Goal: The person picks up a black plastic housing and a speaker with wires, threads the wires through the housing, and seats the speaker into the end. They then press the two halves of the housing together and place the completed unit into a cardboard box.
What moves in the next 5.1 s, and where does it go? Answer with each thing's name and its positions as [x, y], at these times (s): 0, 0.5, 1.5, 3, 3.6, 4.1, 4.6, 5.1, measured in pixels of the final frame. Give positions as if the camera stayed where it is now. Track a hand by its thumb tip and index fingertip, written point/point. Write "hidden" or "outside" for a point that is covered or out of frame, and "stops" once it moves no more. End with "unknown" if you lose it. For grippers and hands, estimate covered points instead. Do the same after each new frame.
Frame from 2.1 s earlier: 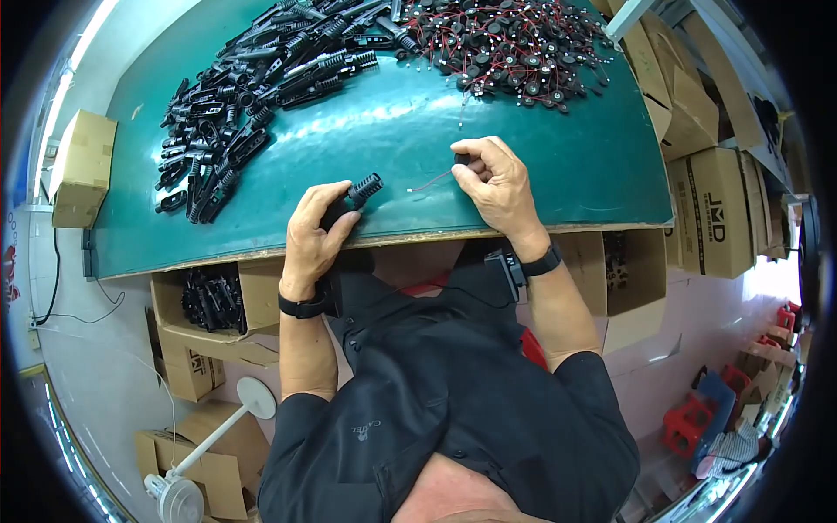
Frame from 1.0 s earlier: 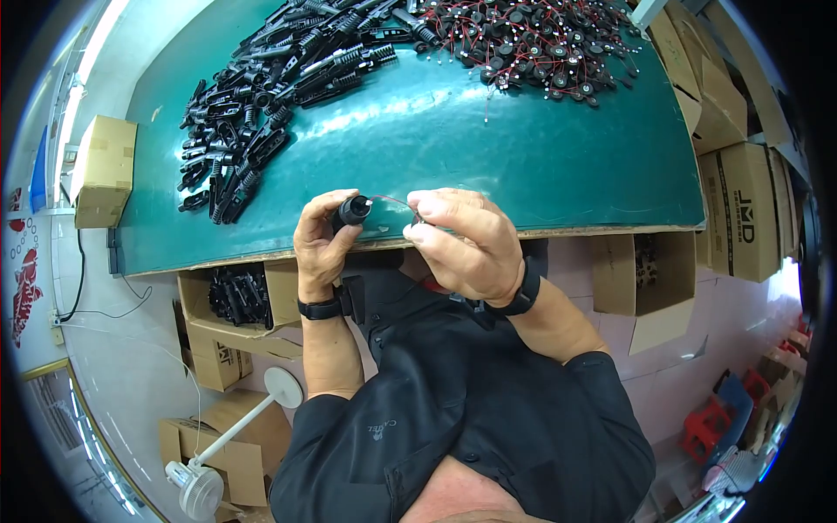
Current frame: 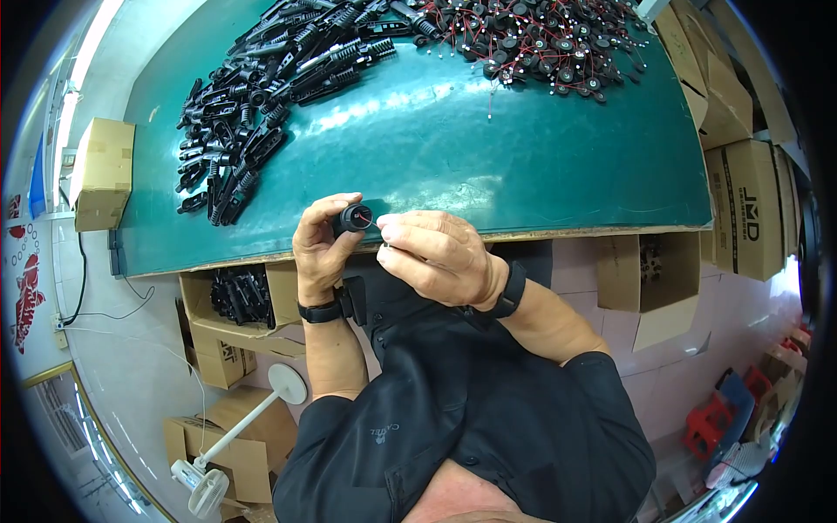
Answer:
black plastic housing: [352, 220] [360, 218] [385, 223] [313, 193] hidden hidden hidden hidden
black plastic housing: [241, 199] [241, 199] [241, 199] [241, 199] [241, 199] [267, 204] [345, 200] [343, 199]
round black speaker with wires: [388, 239] [395, 221] [423, 213] [327, 199] hidden hidden hidden hidden
round black speaker with wires: hidden hidden hidden hidden hidden hidden [611, 95] [590, 124]
left hand: [366, 236]/[342, 204] [370, 234]/[352, 203] [381, 240]/[379, 208] [300, 209]/[305, 184] [196, 257]/[178, 250] [265, 217]/[250, 200] [344, 216]/[333, 191] [341, 212]/[330, 188]
right hand: [391, 255]/[386, 254] [399, 238]/[391, 229] [421, 223]/[416, 205] [419, 229]/[413, 213] [415, 222]/[414, 210] [413, 218]/[409, 207] [588, 94]/[597, 83] [581, 122]/[587, 116]

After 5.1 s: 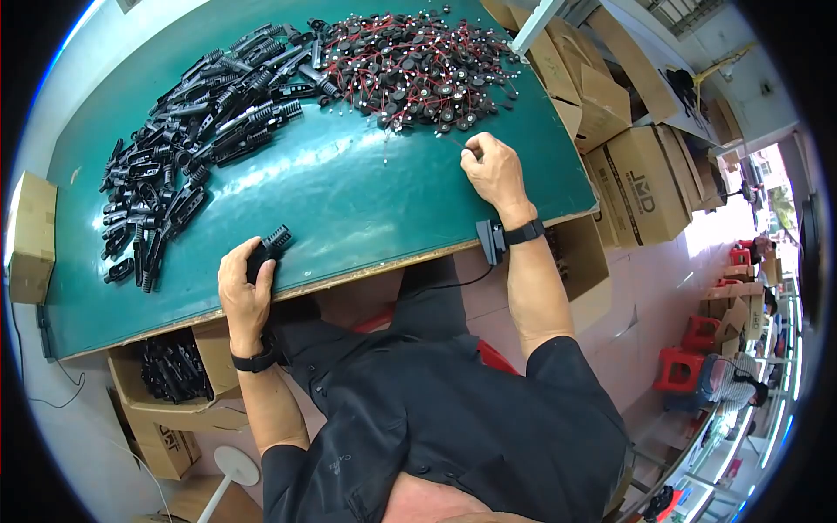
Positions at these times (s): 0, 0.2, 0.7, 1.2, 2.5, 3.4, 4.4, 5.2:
black plastic housing: [265, 251] [265, 251] [266, 252] [283, 251] hidden [296, 256] [295, 263] [257, 249]
round black speaker with wires: [471, 152] [432, 181] [438, 177] [406, 196] [332, 221] [323, 239] [324, 244] [270, 249]
left hand: [267, 262]/[255, 240] [269, 263]/[256, 241] [269, 263]/[257, 241] [286, 264]/[274, 237] unknown
right hand: [463, 152]/[467, 146] [433, 173]/[430, 169] [426, 181]/[433, 169] [403, 204]/[398, 187] [335, 229]/[327, 213] [328, 244]/[318, 231] [329, 249]/[319, 236] [333, 245]/[330, 232]

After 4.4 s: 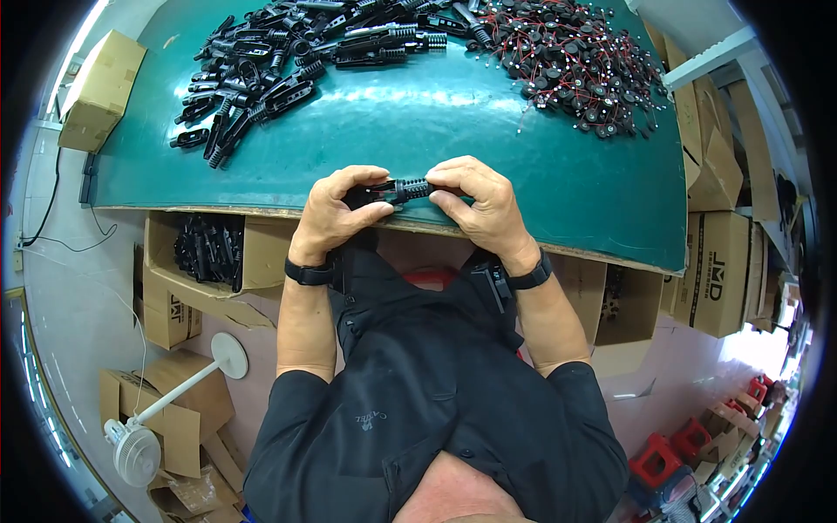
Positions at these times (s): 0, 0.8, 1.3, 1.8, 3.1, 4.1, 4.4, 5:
black plastic housing: [390, 194] [357, 162] [365, 162] hidden hidden hidden hidden hidden
black plastic housing: [230, 140] [230, 140] [230, 140] [230, 140] [360, 165] [370, 168] stops
round black speaker with wires: [430, 187] [370, 169] [371, 167] hidden hidden hidden hidden hidden
left hand: [386, 210]/[383, 173] [342, 166]/[352, 149] [347, 161]/[351, 150] [220, 269]/[210, 264] [348, 181]/[369, 169] [362, 189]/[366, 180] [364, 187]/[364, 179] [365, 185]/[363, 170]
right hand: [435, 195]/[431, 178] [440, 192]/[443, 178] [435, 196]/[437, 182] [434, 189]/[433, 178] [499, 163]/[507, 141] [543, 184]/[540, 176] [533, 183]/[533, 173] [540, 174]/[546, 160]

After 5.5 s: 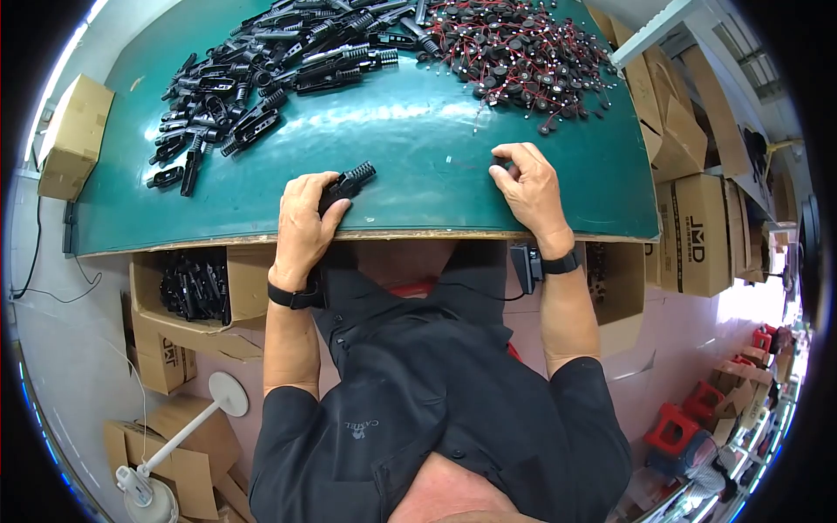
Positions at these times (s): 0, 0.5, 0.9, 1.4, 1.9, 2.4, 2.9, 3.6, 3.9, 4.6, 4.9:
black plastic housing: [343, 187] [362, 195] [364, 197] [365, 198] [364, 199] [366, 201] [362, 209] [312, 180] [317, 181] hidden hidden
round black speaker with wires: [502, 162] [458, 150] [439, 153] [421, 162] [409, 172] [403, 183] [400, 196] [332, 176] [329, 177] hidden hidden
left hand: [342, 202]/[335, 173] [364, 208]/[355, 179] [368, 211]/[360, 181] [370, 211]/[361, 183] [367, 213]/[360, 182] [365, 218]/[361, 185] [361, 226]/[361, 192] [305, 167]/[309, 165] [305, 174]/[314, 160] [142, 264]/[123, 273] [191, 180]/[173, 165]
right hand: [496, 170]/[497, 155] [458, 156]/[456, 140] [442, 161]/[438, 143] [424, 168]/[419, 152] [410, 181]/[406, 163] [405, 194]/[398, 177] [405, 202]/[395, 184] [405, 199]/[402, 179] [405, 198]/[402, 180] [404, 195]/[399, 178] [405, 191]/[400, 178]

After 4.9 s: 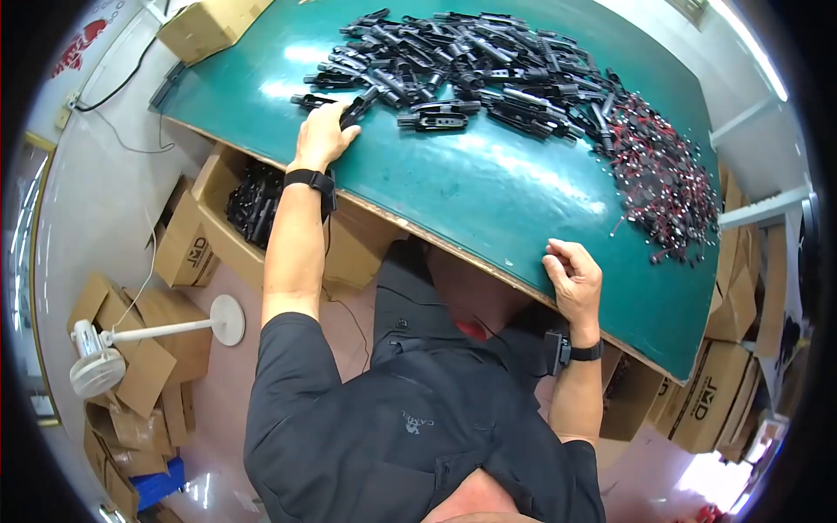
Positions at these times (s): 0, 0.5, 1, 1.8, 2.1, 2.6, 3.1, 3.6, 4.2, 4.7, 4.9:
black plastic housing: [356, 109] [406, 187] [496, 229] [496, 226] [496, 226] [495, 225] [496, 225] [502, 231] [509, 238] stops
round black speaker with wires: hidden hidden hidden hidden [654, 251] [646, 251] [608, 265] [607, 268] [593, 254] [577, 250] [571, 251]
left hand: [350, 124]/[339, 100] [394, 204]/[401, 175] [482, 237]/[499, 214] [484, 237]/[495, 213] unknown
right hand: [550, 257]/[551, 244] [625, 246]/[631, 237] [649, 263]/[656, 261] [647, 250]/[654, 252] [643, 249]/[650, 251] [636, 257]/[644, 252] [603, 270]/[609, 260] [600, 269]/[609, 256] [589, 259]/[597, 247] [573, 255]/[580, 243] [567, 255]/[573, 242]

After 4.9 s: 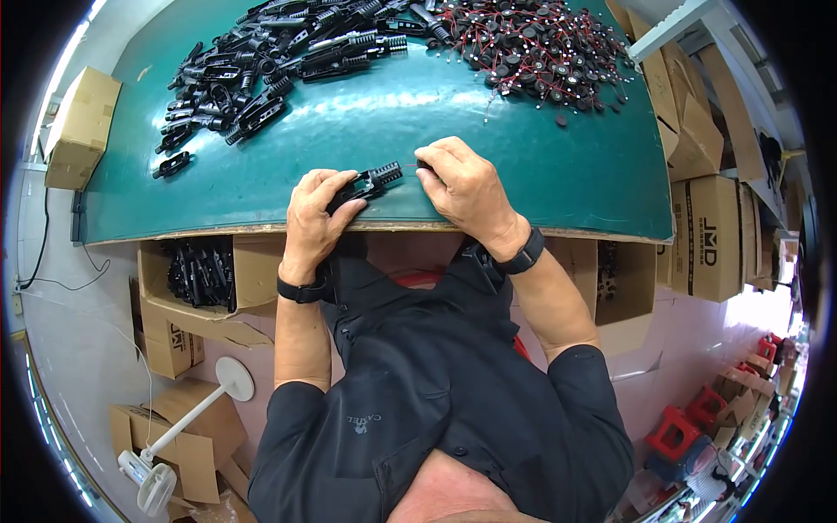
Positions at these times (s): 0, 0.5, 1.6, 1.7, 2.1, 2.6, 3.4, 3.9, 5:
black plastic housing: [365, 186] [365, 189] [361, 196] [359, 197] [308, 173] [273, 196] hidden hidden hidden
black plastic housing: [259, 120] [259, 120] [259, 120] [259, 120] [259, 120] [259, 120] [259, 120] [277, 131] [308, 186]
round black speaker with wires: [424, 165] [403, 172] [400, 183] [400, 185] [324, 176] [305, 186] hidden hidden hidden
left hand: [360, 203]/[352, 174] [360, 208]/[353, 178] [358, 217]/[356, 184] [345, 215]/[346, 181] [291, 188]/[299, 162] [268, 215]/[259, 194] [206, 163]/[194, 147] [261, 148]/[255, 136] [313, 196]/[308, 165]
right hand: [424, 171]/[420, 155] [405, 182]/[399, 166] [407, 190]/[400, 174] [407, 188]/[402, 172] [417, 186]/[416, 171] [416, 185]/[414, 172] [411, 178]/[410, 168] [486, 131]/[489, 123] [481, 155]/[487, 139]

